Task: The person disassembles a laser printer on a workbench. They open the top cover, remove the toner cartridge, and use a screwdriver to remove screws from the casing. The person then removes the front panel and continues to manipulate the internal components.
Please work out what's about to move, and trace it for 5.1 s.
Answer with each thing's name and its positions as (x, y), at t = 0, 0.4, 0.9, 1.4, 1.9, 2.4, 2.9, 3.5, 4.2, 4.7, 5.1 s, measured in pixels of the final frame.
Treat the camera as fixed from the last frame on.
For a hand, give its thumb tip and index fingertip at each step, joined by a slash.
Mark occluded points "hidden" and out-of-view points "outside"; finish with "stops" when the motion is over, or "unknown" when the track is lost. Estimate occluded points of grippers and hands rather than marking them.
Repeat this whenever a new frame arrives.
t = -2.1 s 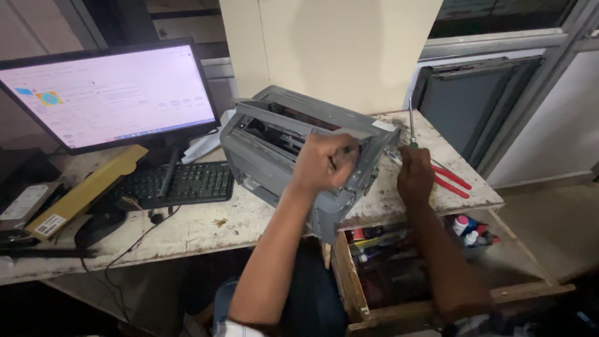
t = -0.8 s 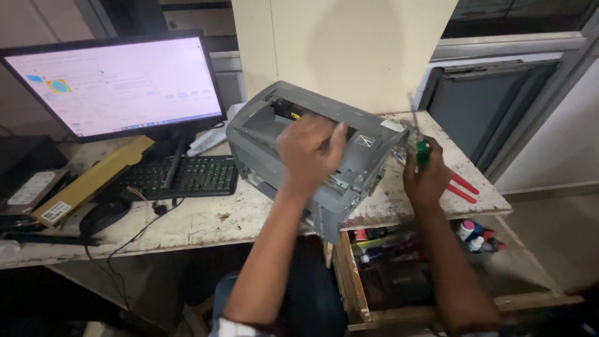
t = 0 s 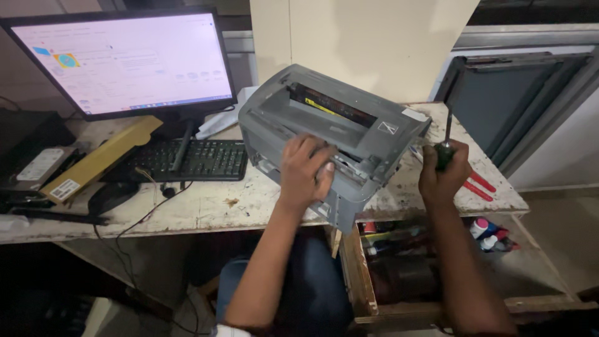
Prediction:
grey laser printer: (328, 142) (327, 141) (327, 142) (328, 145) (327, 143) (339, 140) (335, 143) (341, 156) (344, 160) (345, 162) (347, 166)
green-handled screwdriver: (445, 148) (408, 150) (435, 89) (431, 91) (436, 89) (444, 90) (438, 89) (445, 91) (446, 90) (444, 92) (463, 90)
left hand: (331, 166)/(334, 149) (320, 163)/(325, 140) (343, 176)/(343, 150) (361, 185)/(357, 160) (357, 226)/(327, 198) (356, 224)/(333, 209) (347, 200)/(351, 149) (404, 212)/(388, 160) (409, 218)/(400, 166) (408, 212)/(390, 165) (381, 198)/(364, 147)
right hand: (430, 145)/(443, 146) (387, 163)/(401, 131) (416, 86)/(421, 105) (415, 90)/(418, 109) (417, 93)/(420, 110) (425, 92)/(432, 114) (419, 90)/(429, 115) (429, 90)/(431, 104) (427, 92)/(426, 101) (427, 93)/(427, 98) (443, 92)/(445, 94)

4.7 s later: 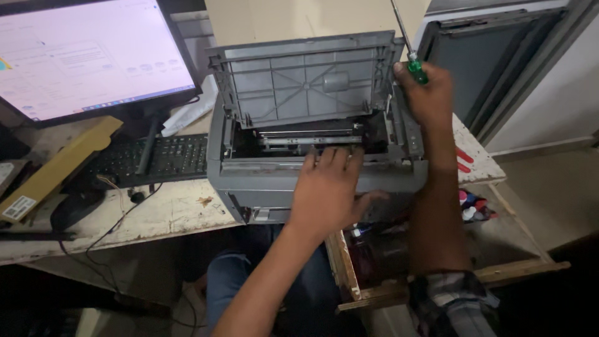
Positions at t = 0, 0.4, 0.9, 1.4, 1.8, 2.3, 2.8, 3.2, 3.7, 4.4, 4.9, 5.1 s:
green-handled screwdriver: (415, 65) (433, 62) (432, 69) (412, 72) (423, 63) (468, 186) (410, 203) (410, 208) (419, 204) (417, 214) (413, 235) (402, 253)
left hand: (382, 199)/(360, 151) (352, 187)/(331, 135) (312, 94)/(308, 62) (203, 67)/(194, 47) (232, 95)/(224, 79) (336, 185)/(314, 147) (352, 197)/(326, 160) (351, 200)/(326, 160) (351, 194)/(324, 161) (351, 201)/(326, 149) (372, 224)/(341, 168) (376, 238)/(344, 183)
right hand: (397, 67)/(398, 73) (412, 66)/(415, 68) (414, 75)/(407, 69) (397, 79)/(397, 83) (404, 67)/(415, 79) (437, 182)/(452, 181) (399, 211)/(406, 206) (397, 209)/(402, 207) (402, 203)/(409, 208) (402, 212)/(406, 225) (391, 239)/(396, 233) (383, 251)/(391, 242)

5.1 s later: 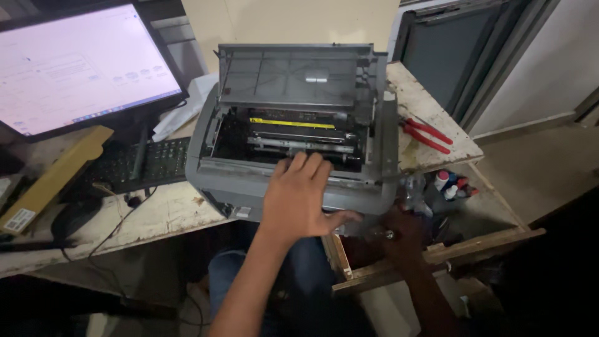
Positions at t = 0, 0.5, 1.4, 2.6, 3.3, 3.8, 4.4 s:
grey laser printer: (295, 150) (306, 147) (298, 145) (294, 147) (294, 146) (305, 143) (289, 145)
green-handled screwdriver: (390, 234) (396, 230) (408, 236) (413, 154) (428, 165) (433, 132) (410, 170)
left hand: (359, 219)/(326, 171) (360, 214)/(327, 163) (192, 160)/(189, 149) (191, 164)/(198, 161) (193, 173)/(196, 166) (199, 182)/(189, 162) (183, 189)/(178, 175)
right hand: (372, 234)/(380, 225) (384, 224)/(388, 224) (393, 219)/(399, 202) (398, 162)/(402, 166) (410, 172)/(413, 179) (416, 144)/(419, 141) (392, 170)/(403, 161)

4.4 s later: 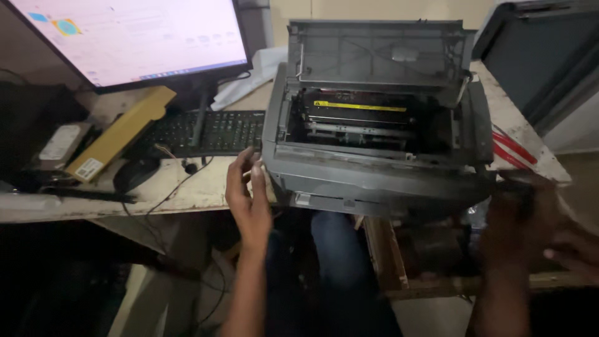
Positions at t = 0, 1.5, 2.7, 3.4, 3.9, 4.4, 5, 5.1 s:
grey laser printer: (374, 139) (367, 137) (380, 134) (372, 137) (378, 139) (386, 148) stops
thin silver metal tool: hidden hidden hidden (461, 111) (336, 115) (332, 132) (329, 140) (331, 134)
left hand: (257, 168)/(252, 152) (264, 146)/(260, 159) (266, 151)/(265, 157) (261, 128)/(260, 145) (265, 123)/(263, 136) (272, 146)/(273, 167) stops
right hand: (488, 185)/(501, 177) (486, 150)/(489, 139) (490, 132)/(514, 110) (412, 105)/(411, 91) (327, 121)/(332, 109) (324, 139)/(326, 133) (320, 154)/(324, 150) (322, 145)/(326, 137)

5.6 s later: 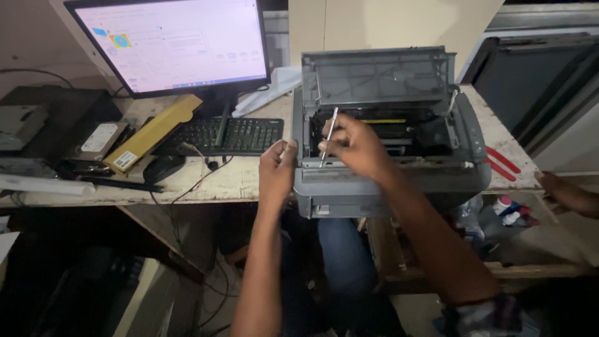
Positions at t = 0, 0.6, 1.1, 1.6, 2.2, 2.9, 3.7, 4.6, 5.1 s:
left hand: (293, 141)/(294, 160) (290, 140)/(288, 151) (308, 152)/(297, 152) (387, 198)/(359, 151) (375, 206)/(361, 154) (357, 194)/(328, 149) (381, 192)/(344, 148) (366, 203)/(350, 147) (380, 188)/(343, 153)
right hand: (319, 147)/(322, 134) (463, 145)/(449, 154) (461, 207)/(473, 195) (461, 200)/(470, 207) (442, 219)/(459, 210) (436, 212)/(458, 206) (439, 203)/(497, 175) (414, 201)/(427, 160) (403, 196)/(430, 162)

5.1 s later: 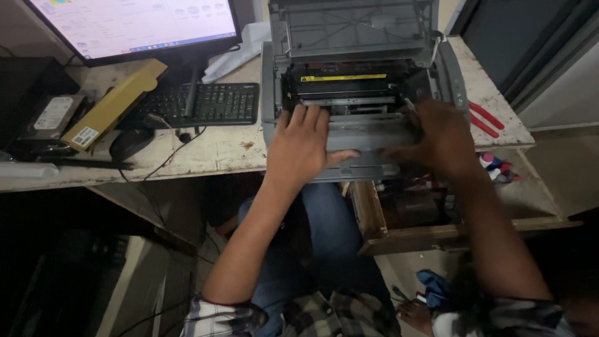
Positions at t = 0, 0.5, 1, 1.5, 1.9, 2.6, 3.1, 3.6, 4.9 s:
grey laser printer: (363, 105) (361, 106) (363, 107) (366, 107) (366, 106) (368, 112) (368, 113) (378, 108) (376, 108)
left hand: (358, 153)/(318, 117) (352, 159)/(318, 110) (350, 158)/(319, 110) (269, 170)/(255, 158) (278, 173)/(276, 164) (283, 179)/(295, 177) (281, 177)/(293, 170) (290, 192)/(296, 182) (289, 193)/(296, 184)
right hand: (382, 160)/(410, 122) (384, 162)/(411, 126) (387, 155)/(420, 116) (462, 158)/(490, 149) (436, 168)/(456, 155) (439, 170)/(452, 159) (438, 169)/(445, 163) (466, 177)/(469, 174) (456, 171)/(479, 156)

